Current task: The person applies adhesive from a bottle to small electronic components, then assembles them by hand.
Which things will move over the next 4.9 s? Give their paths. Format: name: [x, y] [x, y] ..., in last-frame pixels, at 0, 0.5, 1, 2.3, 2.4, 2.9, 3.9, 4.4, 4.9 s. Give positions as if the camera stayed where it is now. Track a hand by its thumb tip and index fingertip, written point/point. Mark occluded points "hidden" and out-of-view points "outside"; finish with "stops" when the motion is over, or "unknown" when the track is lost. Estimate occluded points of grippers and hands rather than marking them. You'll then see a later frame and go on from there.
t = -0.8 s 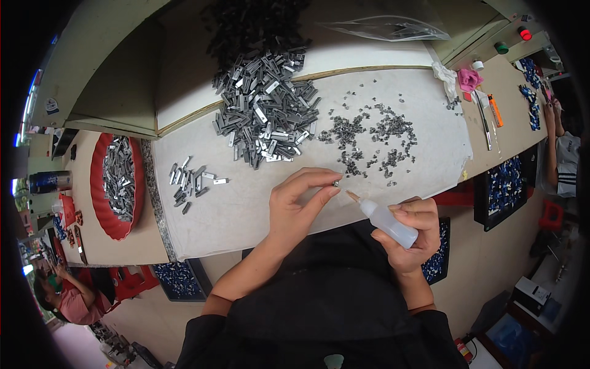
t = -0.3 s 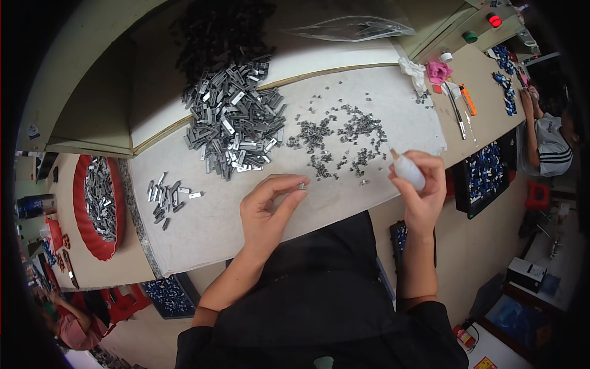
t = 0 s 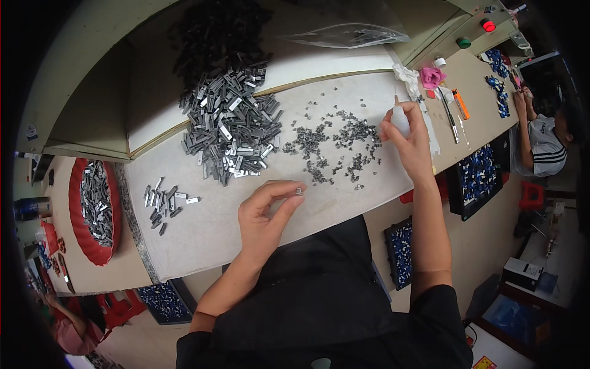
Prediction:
translucent glue bottle: [400, 121] [364, 96] [350, 91] [354, 124] [343, 168] [334, 184] [341, 187] [335, 187] [327, 187]
right hand: [383, 123]/[389, 117] [350, 103]/[353, 99] [349, 100]/[347, 88] [334, 125]/[336, 117] [319, 172]/[322, 164] [315, 191]/[317, 180] [312, 191]/[314, 184] [307, 190]/[310, 189] [300, 192]/[303, 191]

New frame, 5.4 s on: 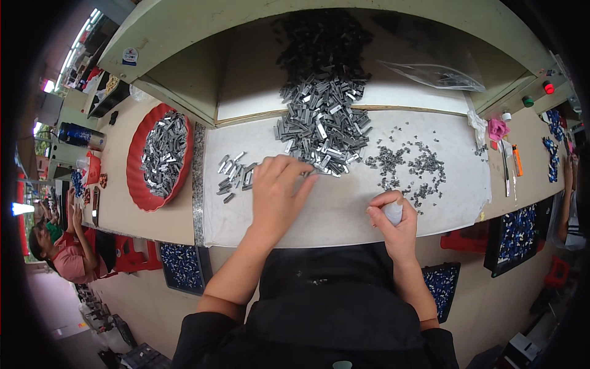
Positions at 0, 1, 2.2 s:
translucent glue bottle: [393, 212] [397, 217] [417, 213]
small silver rectangular casing: hidden [365, 210] [358, 196]
left hand: [311, 178]/[307, 171] [358, 219]/[362, 209] [356, 203]/[361, 190]
right hand: [370, 210]/[374, 207] [368, 217]/[372, 210] [409, 223]/[420, 200]

